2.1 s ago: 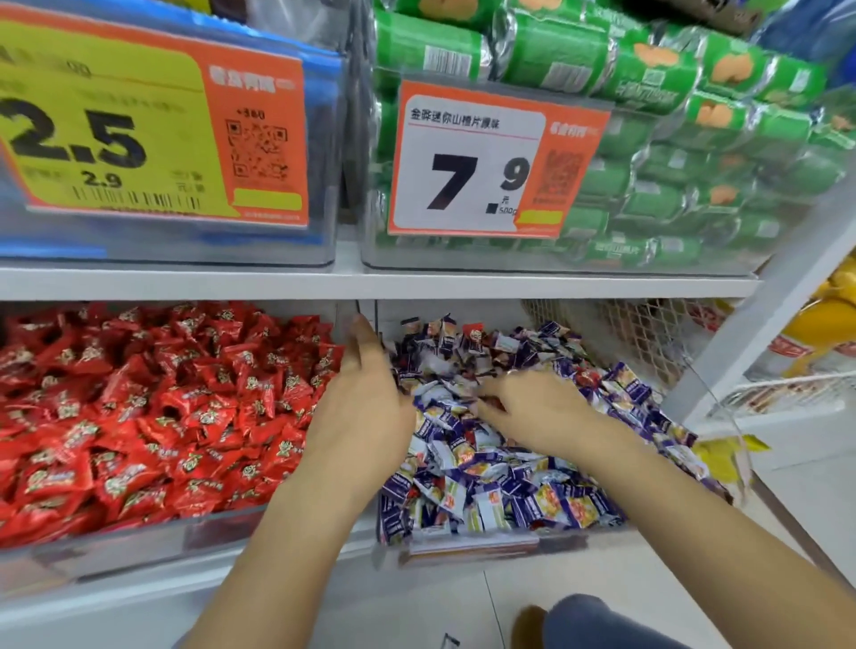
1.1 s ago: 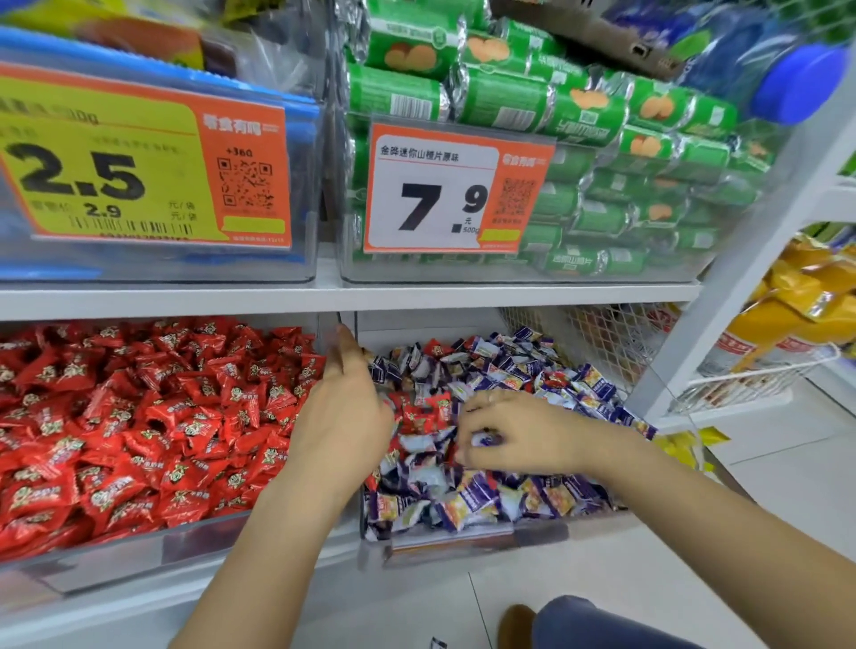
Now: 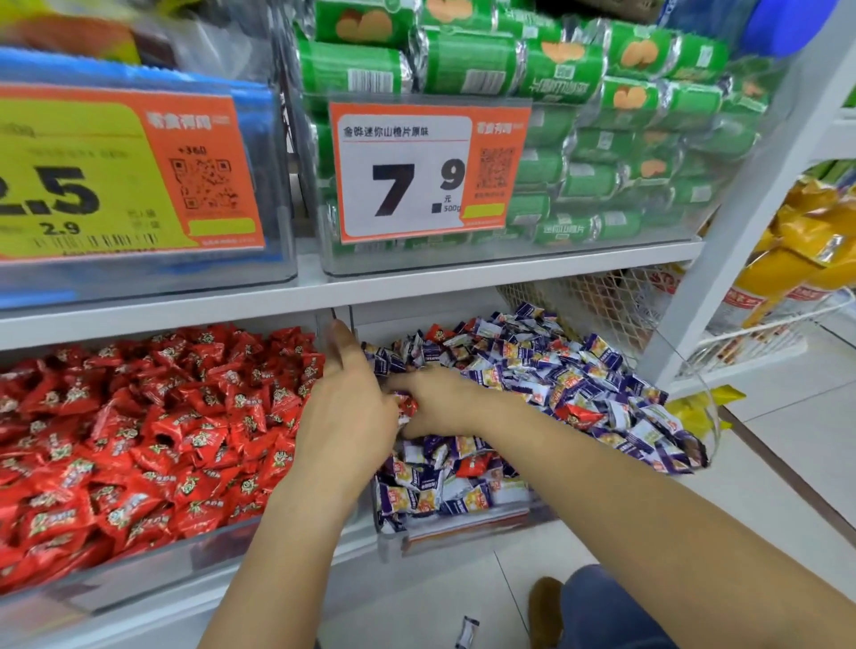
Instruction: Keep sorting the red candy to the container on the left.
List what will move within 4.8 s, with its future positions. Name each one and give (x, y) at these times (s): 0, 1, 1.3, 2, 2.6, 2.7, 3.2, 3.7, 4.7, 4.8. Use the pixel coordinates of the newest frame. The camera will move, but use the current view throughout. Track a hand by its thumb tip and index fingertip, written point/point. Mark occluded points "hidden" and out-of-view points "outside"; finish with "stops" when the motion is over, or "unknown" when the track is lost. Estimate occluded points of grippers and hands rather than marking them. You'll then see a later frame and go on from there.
first bunch of red candies: (404, 405) (445, 401) (457, 399) (457, 396) hidden hidden hidden hidden hidden hidden
second bunch of red candies: (578, 416) (578, 416) (590, 413) (610, 397) (506, 380) (492, 378) (436, 369) (420, 401) hidden hidden
left hand: (369, 385)/(334, 311) (490, 413)/(475, 393) (457, 401)/(468, 379) (448, 396)/(454, 383) (268, 387)/(239, 338) (286, 395)/(258, 354) (341, 391)/(331, 353) (346, 391)/(338, 356) (379, 389)/(348, 351) (380, 389)/(347, 351)
right hand: (399, 431)/(382, 385) (547, 389)/(542, 343) (554, 421)/(543, 397) (563, 382)/(544, 384) (488, 363)/(497, 367) (490, 367)/(501, 370) (443, 374)/(425, 354) (429, 415)/(440, 416) (425, 407)/(421, 402) (420, 410)/(413, 400)

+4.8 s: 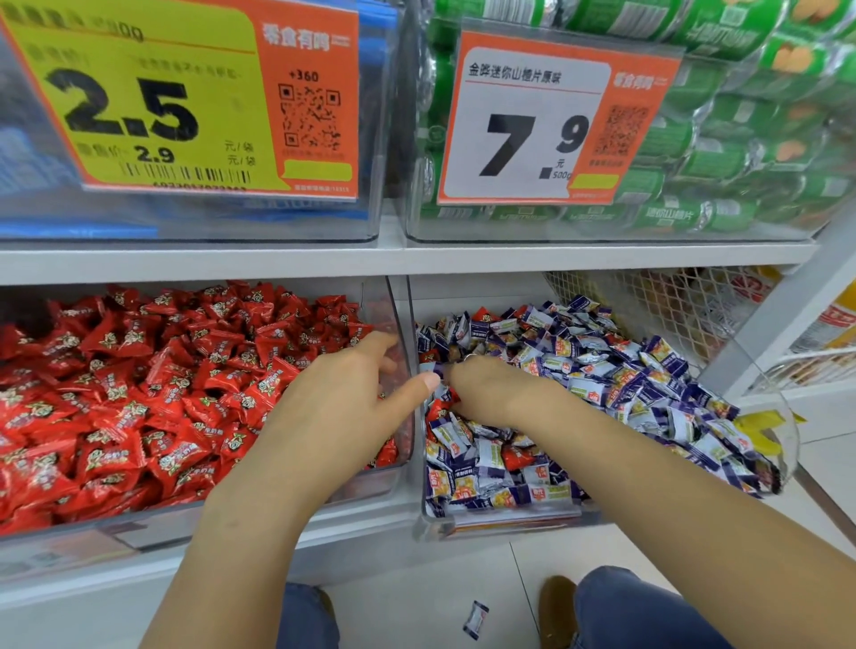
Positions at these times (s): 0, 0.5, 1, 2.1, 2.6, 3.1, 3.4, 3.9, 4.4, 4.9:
second bunch of red candies: hidden (474, 363) (459, 406) (426, 370) (493, 340) hidden hidden hidden hidden hidden
red wrapped candy: (516, 458) (516, 458) (516, 458) (516, 458) (516, 458) (516, 458) (516, 458) (519, 465) (606, 363) (651, 381)
left hand: (440, 368)/(403, 324) (442, 368)/(406, 325) (443, 367)/(407, 321) (441, 368)/(408, 317) (434, 369)/(402, 321) (235, 385)/(207, 357) (236, 340)/(222, 320) (483, 432)/(494, 393) (450, 374)/(430, 323) (463, 345)/(460, 346)
right hand: (462, 394)/(455, 383) (456, 380)/(464, 349) (447, 420)/(432, 394) (412, 387)/(413, 372) (473, 359)/(489, 366) (268, 424)/(268, 316) (494, 381)/(474, 370) (521, 462)/(493, 443) (626, 359)/(602, 349) (675, 377)/(650, 367)

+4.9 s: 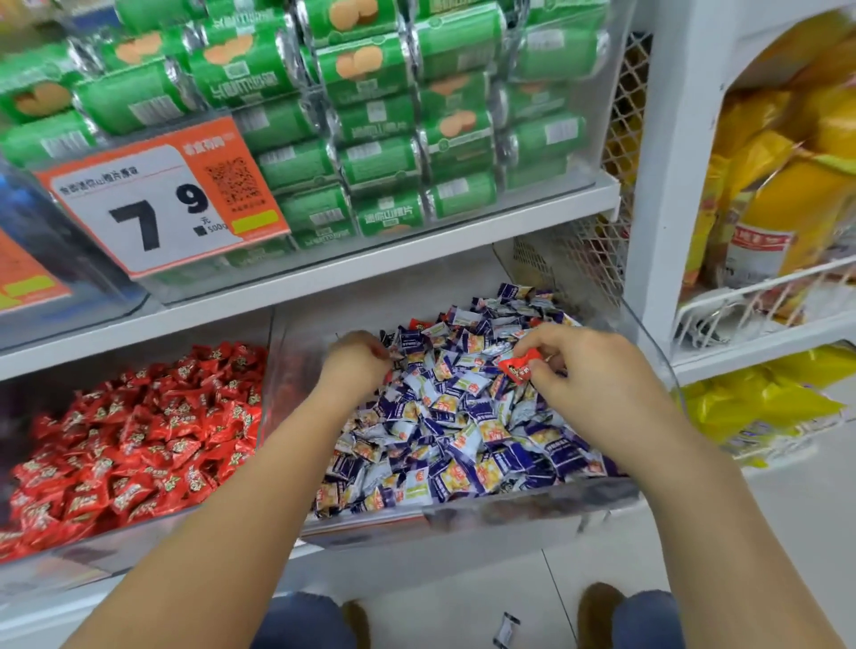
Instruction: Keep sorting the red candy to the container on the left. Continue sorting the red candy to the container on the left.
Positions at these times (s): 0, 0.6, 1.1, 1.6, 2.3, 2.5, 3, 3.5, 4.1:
clear bin of purple candies: (461, 408) (461, 408) (461, 408) (461, 408) (461, 408) (461, 408) (461, 408) (461, 408) (442, 417)
red wrapped candy: (518, 365) (491, 352) (503, 355) (511, 349) (591, 329) (572, 319) (529, 302) (175, 402) hidden
third bunch of red candies: hidden hidden (432, 330) (445, 324) (366, 396) (342, 389) hidden hidden hidden
left hand: (381, 360)/(383, 361) (404, 333)/(418, 330) (430, 334)/(435, 330) (442, 329)/(456, 304) (388, 391)/(359, 397) (369, 388)/(344, 386) (215, 365)/(196, 364) (189, 408)/(193, 380) (292, 398)/(271, 346)
right hand: (531, 357)/(508, 351) (501, 335)/(478, 327) (513, 339)/(492, 331) (521, 337)/(498, 328) (551, 298)/(570, 345) (544, 310)/(527, 305) (530, 307)/(538, 304) (170, 404)/(163, 380) (412, 324)/(429, 324)

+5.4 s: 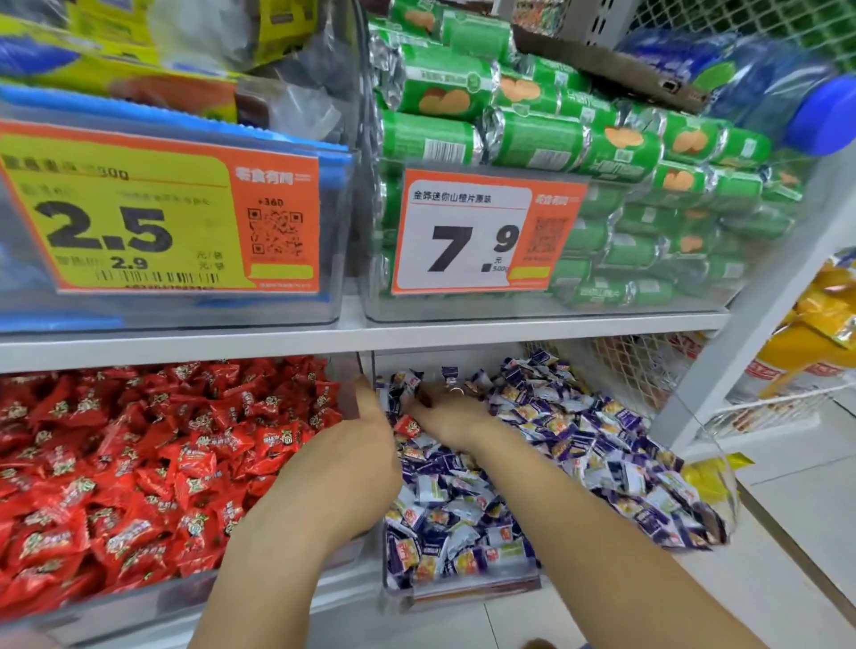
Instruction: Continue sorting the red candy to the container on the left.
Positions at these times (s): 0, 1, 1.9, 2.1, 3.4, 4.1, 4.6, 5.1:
clear bin of purple candies: (535, 468) (518, 471) (527, 472) (524, 476) (531, 470) (525, 468) (522, 468) (545, 471)
fourth bunch of red candies: hidden (487, 513) (442, 437) (453, 377) (454, 361) (420, 404) (446, 382) (365, 443)
left hand: (383, 436)/(361, 360) (380, 437)/(352, 363) (385, 434)/(360, 365) (382, 430)/(360, 365) (396, 422)/(379, 393) (389, 417)/(372, 397) (384, 423)/(369, 398) (297, 417)/(293, 401)
right hand: (401, 395)/(416, 389) (583, 496)/(562, 468) (436, 454)/(438, 439) (434, 390)/(449, 384) (425, 369)/(444, 383) (413, 413)/(421, 405) (435, 384)/(427, 383) (337, 453)/(330, 429)

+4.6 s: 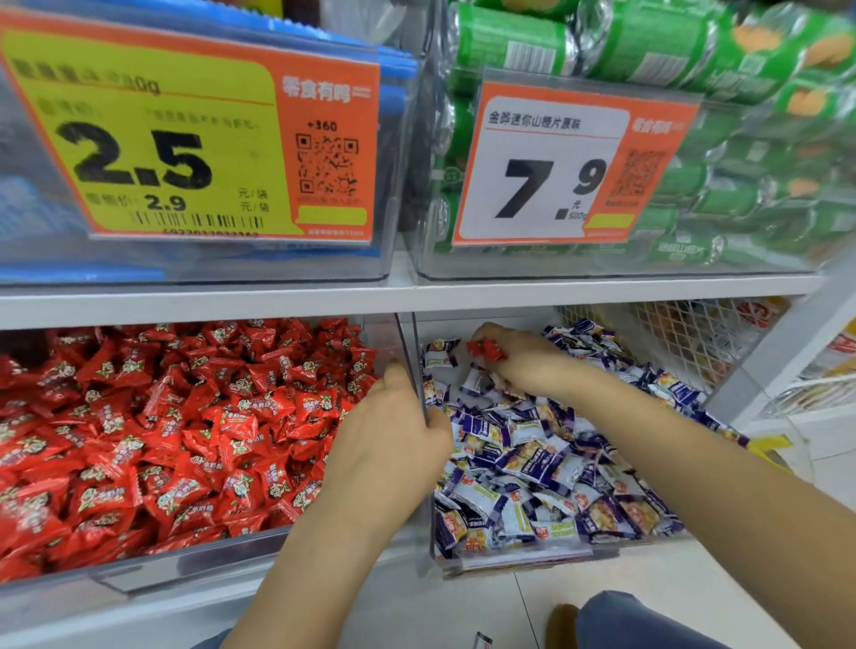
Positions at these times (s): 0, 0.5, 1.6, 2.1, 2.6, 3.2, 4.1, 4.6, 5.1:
clear bin of purple candies: (568, 442) (593, 445) (593, 445) (583, 464) (551, 428) (535, 430) (524, 433) (527, 425) (516, 437)
fourth bunch of red candies: (486, 351) (414, 411) hidden hidden hidden hidden hidden hidden hidden
left hand: (426, 391)/(410, 365) (341, 383)/(334, 366) (797, 490)/(822, 508) (669, 518)/(701, 507) (551, 417)/(552, 379) (631, 509)/(655, 495) (628, 465)/(656, 454) (561, 506)/(601, 499) (565, 400)/(553, 370)
right hand: (475, 352)/(466, 352) (386, 421)/(377, 396) (789, 479)/(765, 457) (787, 470)/(769, 488) (770, 455)/(752, 462) (765, 445)/(741, 449) (765, 451)/(754, 462) (770, 457)/(771, 478) (768, 464)/(744, 466)

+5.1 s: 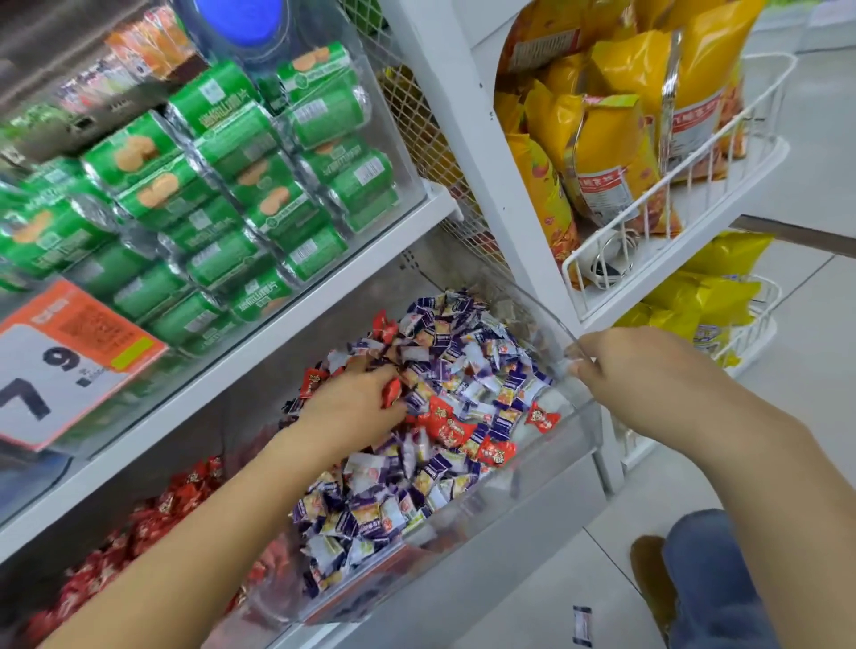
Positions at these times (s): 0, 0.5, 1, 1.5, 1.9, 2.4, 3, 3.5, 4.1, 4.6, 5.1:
clear bin of purple candies: (421, 442) (405, 431) stops
fifth bunch of red candies: (392, 392) (334, 457) (331, 459) (326, 458) (355, 457) (389, 455) (428, 453) (414, 454) (350, 439) (333, 435) (320, 419)
sixth bunch of red candies: hidden (422, 441) (408, 431) (420, 411) (434, 432) (451, 458) (452, 442) (452, 429) (463, 412) (464, 369) (431, 413)
left hand: (407, 399)/(399, 374) (325, 420)/(334, 396) (350, 477)/(338, 468) (338, 456)/(324, 468) (288, 422)/(301, 422) (346, 453)/(333, 441) (429, 445)/(426, 431) (417, 448)/(410, 427) (369, 430)/(352, 434) (350, 426)/(338, 427) (319, 401)/(325, 417)
right hand: (570, 354)/(574, 361) (512, 366)/(496, 364) (447, 432)/(406, 416) (440, 410)/(428, 401) (450, 412)/(442, 423) (456, 478)/(460, 447) (446, 419)/(466, 417) (448, 455)/(429, 389) (460, 431)/(458, 415) (461, 374)/(506, 377) (436, 422)/(426, 390)

